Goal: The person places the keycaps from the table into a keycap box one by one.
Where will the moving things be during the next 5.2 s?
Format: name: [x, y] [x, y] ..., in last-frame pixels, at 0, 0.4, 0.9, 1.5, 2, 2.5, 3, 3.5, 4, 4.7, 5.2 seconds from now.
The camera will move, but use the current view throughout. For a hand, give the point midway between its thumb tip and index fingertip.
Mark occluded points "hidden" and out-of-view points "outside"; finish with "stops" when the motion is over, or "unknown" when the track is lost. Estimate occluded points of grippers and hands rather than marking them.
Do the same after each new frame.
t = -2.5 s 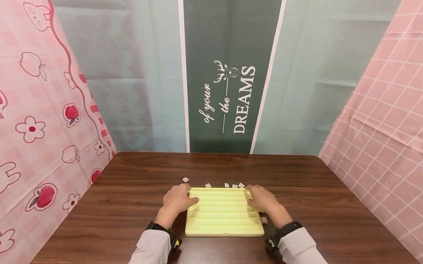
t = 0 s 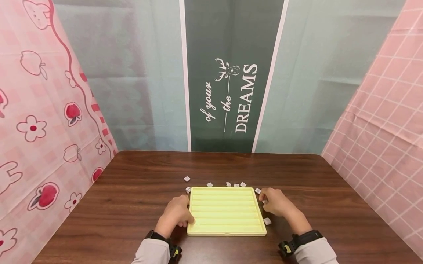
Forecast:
small white keycap: [265, 202] [264, 198] [266, 200] [261, 198] [259, 194] [256, 197] [255, 197] [255, 198] [250, 199] [237, 199] [227, 200]
right hand: [269, 206] [269, 201] [269, 204] [264, 199] [262, 198] [260, 201] [260, 201] [260, 202] [254, 203] [242, 204] [233, 205]

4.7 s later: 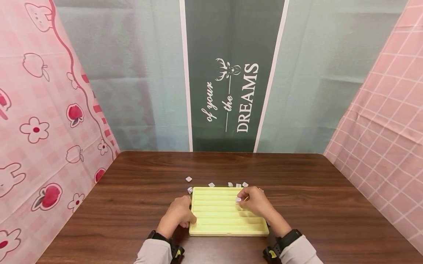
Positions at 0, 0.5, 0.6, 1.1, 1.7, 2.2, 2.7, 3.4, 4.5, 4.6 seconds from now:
small white keycap: [239, 199] [228, 201] [226, 202] [217, 205] [210, 205] [205, 204] [198, 207] stops
right hand: [244, 204] [235, 205] [232, 206] [223, 209] [215, 209] [210, 208] [204, 211] [202, 210] [201, 206] [203, 206]

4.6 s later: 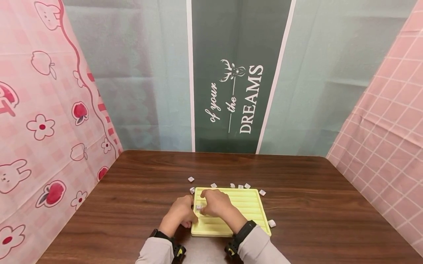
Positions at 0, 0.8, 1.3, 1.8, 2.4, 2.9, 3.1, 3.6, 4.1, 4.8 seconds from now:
right hand: [205, 207] [216, 208] [229, 209] [240, 212] [256, 212] [268, 217] [270, 218] [275, 222] [278, 227] [280, 229]

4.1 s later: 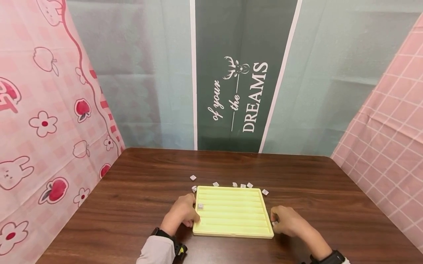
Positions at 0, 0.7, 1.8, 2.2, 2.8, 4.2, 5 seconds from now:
small white keycap: [274, 223] [276, 223] [273, 218] [267, 215] [264, 209] [249, 207] [235, 205]
right hand: [281, 228] [283, 230] [278, 222] [272, 220] [269, 213] [254, 211] [240, 210]

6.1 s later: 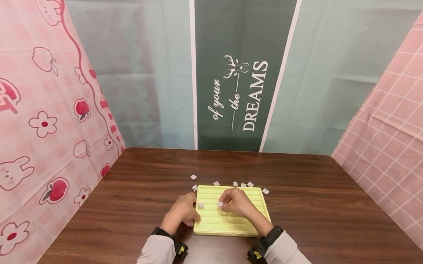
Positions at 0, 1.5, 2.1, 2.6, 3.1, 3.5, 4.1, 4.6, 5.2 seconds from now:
small white keycap: [220, 204] [206, 205] stops
right hand: [225, 208] [213, 210] [212, 210] [211, 209] [217, 199] [222, 196] [229, 191] [232, 187] [236, 187]

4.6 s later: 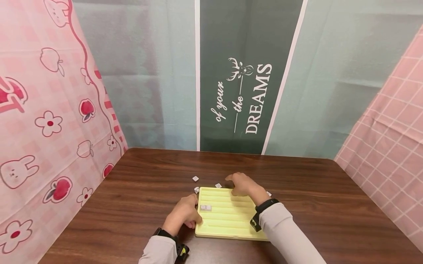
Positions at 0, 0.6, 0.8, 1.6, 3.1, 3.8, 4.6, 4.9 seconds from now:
small white keycap: hidden [236, 185] hidden hidden [237, 180] [232, 183] [229, 193] [228, 194]
right hand: [235, 189] [239, 190] [241, 191] [244, 188] [240, 185] [236, 187] [234, 197] [233, 199]

